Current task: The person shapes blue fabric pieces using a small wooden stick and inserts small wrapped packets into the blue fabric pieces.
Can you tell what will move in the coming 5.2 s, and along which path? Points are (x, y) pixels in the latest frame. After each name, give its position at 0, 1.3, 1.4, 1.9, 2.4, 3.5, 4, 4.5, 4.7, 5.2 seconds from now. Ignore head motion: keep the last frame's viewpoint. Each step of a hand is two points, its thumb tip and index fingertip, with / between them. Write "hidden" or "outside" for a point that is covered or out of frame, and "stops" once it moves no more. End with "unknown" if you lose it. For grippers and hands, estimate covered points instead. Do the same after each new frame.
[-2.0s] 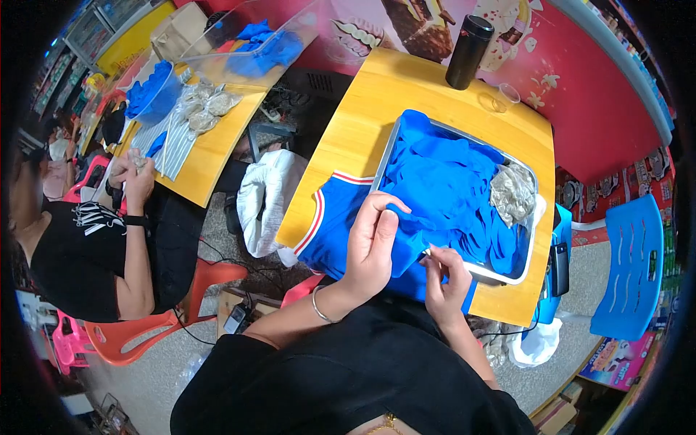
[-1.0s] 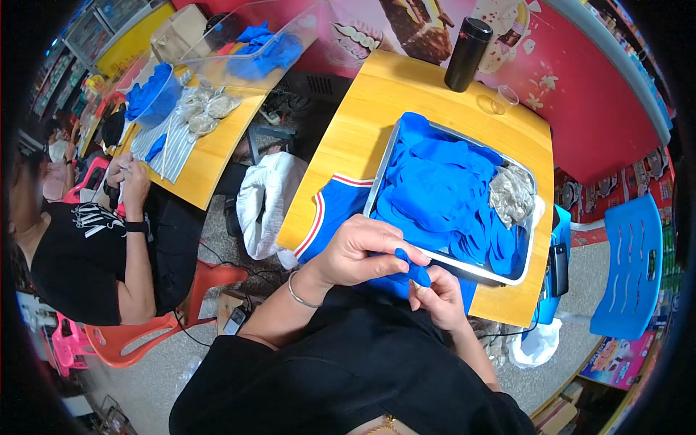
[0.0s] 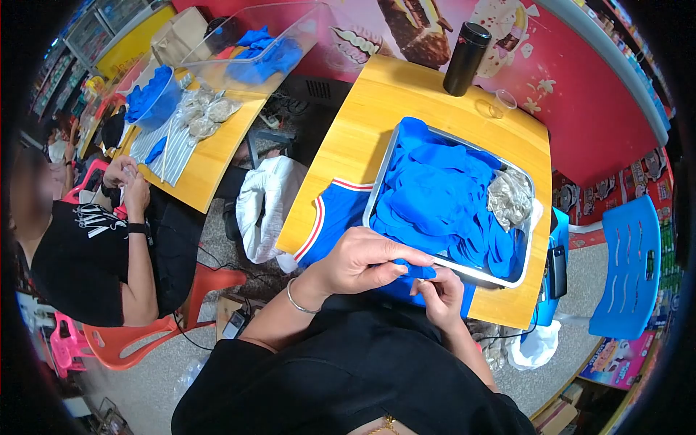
thin wooden stick: hidden (411, 263) (411, 262) (464, 218) (474, 240) stops
blue fabric piece: (415, 271) (396, 244) (396, 242) (398, 221) hidden hidden hidden hidden hidden hidden
small plastic-wrapped beige packet: hidden hidden hidden hidden hidden (524, 206) (495, 218) (493, 230) (493, 224) (496, 214)
left hand: (407, 271)/(420, 261) (390, 209)/(406, 212) (386, 205)/(403, 208) (393, 179)/(400, 194) (434, 209)/(434, 199) (510, 228)/(507, 184) (484, 208)/(483, 205) (462, 247)/(469, 231) (449, 214)/(464, 218) (457, 231)/(467, 204)
right hand: (417, 283)/(417, 276) (413, 270)/(406, 260) (414, 270)/(407, 262) (481, 241)/(485, 229) (494, 201)/(500, 186) (531, 194)/(525, 190) (512, 221)/(497, 211) (502, 216)/(502, 212) (486, 227)/(494, 222) (488, 212)/(492, 209)

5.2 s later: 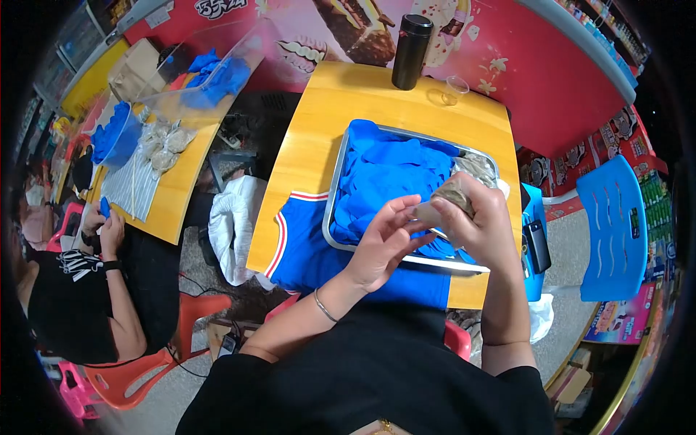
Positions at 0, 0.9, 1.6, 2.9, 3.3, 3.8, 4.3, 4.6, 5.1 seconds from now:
small plastic-wrapped beige packet: (446, 204) (429, 247) (413, 271) (392, 276) (395, 281) (416, 269) (422, 267) (431, 269) (437, 285)
left hand: (405, 229)/(418, 198) (395, 223)/(425, 224) (417, 249)/(413, 261) (402, 269)/(392, 269) (401, 257)/(396, 256) (381, 228)/(381, 208) (368, 218)/(368, 207) (355, 225)/(367, 217) (366, 230)/(367, 225)
right hand: (436, 204)/(440, 200) (425, 230)/(428, 229) (429, 265)/(432, 240) (389, 304)/(401, 281) (398, 296)/(408, 285) (416, 285)/(427, 278) (426, 280)/(433, 274) (432, 283)/(440, 279) (437, 299)/(447, 297)

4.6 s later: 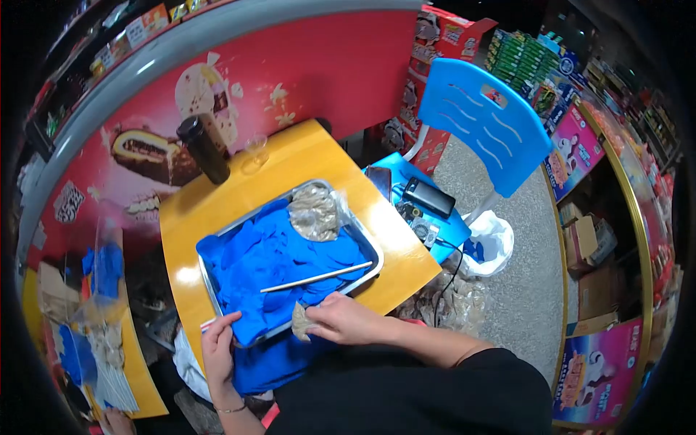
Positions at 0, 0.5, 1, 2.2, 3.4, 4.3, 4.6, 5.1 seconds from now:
blue fabric piece: (246, 325) (240, 328) (250, 336) (250, 332) (254, 316) (256, 338) (256, 327) (250, 315)
small plastic-wrapped beige packet: (301, 322) (312, 331) (292, 312) (267, 351) (273, 335) stops
left hand: (233, 329)/(236, 317) (227, 333)/(225, 329) (232, 329)/(237, 321) (240, 321)/(233, 312) (256, 332)/(253, 332) stops
right hand: (310, 331)/(317, 322) (322, 341)/(332, 332) (300, 324)/(307, 320) (275, 355)/(283, 346) (282, 334)/(280, 326) stops

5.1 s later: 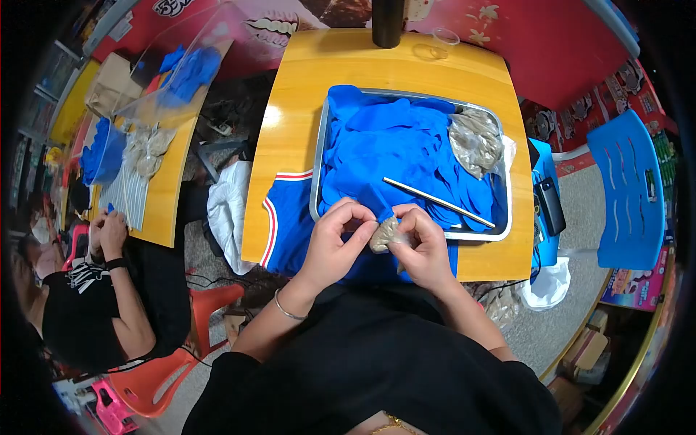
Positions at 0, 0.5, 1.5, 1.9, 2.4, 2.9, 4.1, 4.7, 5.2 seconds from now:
blue fabric piece: (373, 203) (378, 204) (380, 212) (378, 220) (376, 225) (377, 223) (373, 219) (376, 215) (379, 216)
left hand: (372, 225)/(371, 225) (365, 222)/(363, 218) (369, 229)/(367, 221) (372, 242)/(369, 231) (375, 239)/(369, 233) (370, 227)/(366, 223) (376, 248)/(372, 230) (374, 236)/(373, 231) (379, 247)/(375, 231)
right hand: (390, 243)/(397, 235) (387, 253)/(391, 242) (396, 246)/(399, 237) (392, 251)/(396, 243) (390, 253)/(399, 243) (392, 254)/(383, 236) (393, 243)/(395, 234) (387, 230)/(394, 219) (385, 228)/(396, 223)

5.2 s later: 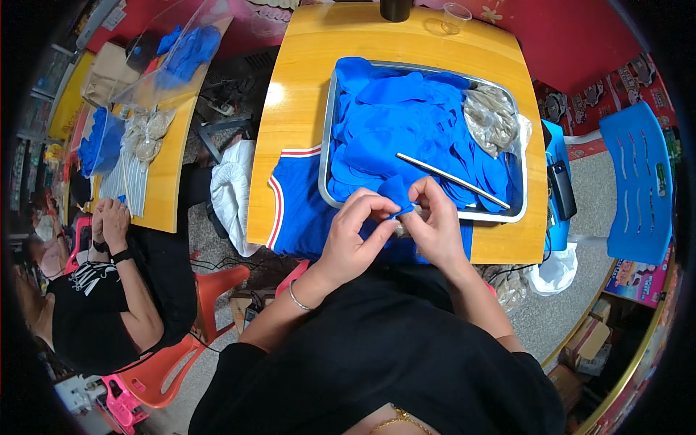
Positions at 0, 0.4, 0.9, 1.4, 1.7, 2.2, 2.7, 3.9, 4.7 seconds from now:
blue fabric piece: (395, 195) (396, 193) (396, 190) (396, 192) (401, 194) (394, 203) (396, 208) (396, 211) (366, 247)
small plastic-wrapped beige packet: (405, 226) (407, 221) (416, 212) (417, 208) (421, 212) hidden hidden (425, 231) (385, 234)
left hand: (396, 228)/(391, 211) (388, 224)/(383, 210) (386, 215)/(384, 207) (394, 220)/(392, 215) (396, 221)/(395, 214) (388, 206)/(385, 186) (392, 214)/(373, 212) (385, 226)/(379, 220) (373, 263)/(366, 245)
right hand: (401, 207)/(413, 203) (403, 213)/(412, 198) (402, 212)/(412, 194) (399, 206)/(409, 193) (405, 208)/(415, 197) (400, 212)/(412, 200) (395, 213)/(413, 204) (425, 243)/(421, 201) (389, 241)/(395, 227)

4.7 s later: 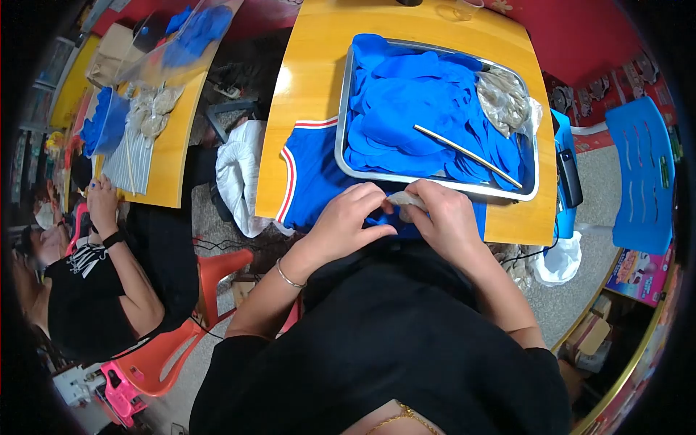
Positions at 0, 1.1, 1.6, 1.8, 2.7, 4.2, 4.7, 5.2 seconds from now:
small plastic-wrapped beige packet: (406, 201) (407, 218) (403, 226) (396, 226) (393, 220) (379, 220) stops
left hand: (393, 232)/(385, 212) (378, 217)/(378, 210) (378, 217)/(376, 210) (378, 221)/(378, 213) (377, 225)/(376, 213) (370, 222)/(370, 219) stops
right hand: (410, 209)/(416, 194) (415, 216)/(419, 205) (410, 218)/(400, 211) (410, 219)/(400, 211) (400, 224)/(398, 209) (398, 223)/(394, 216) (400, 226)/(395, 218) (394, 224)/(394, 216)

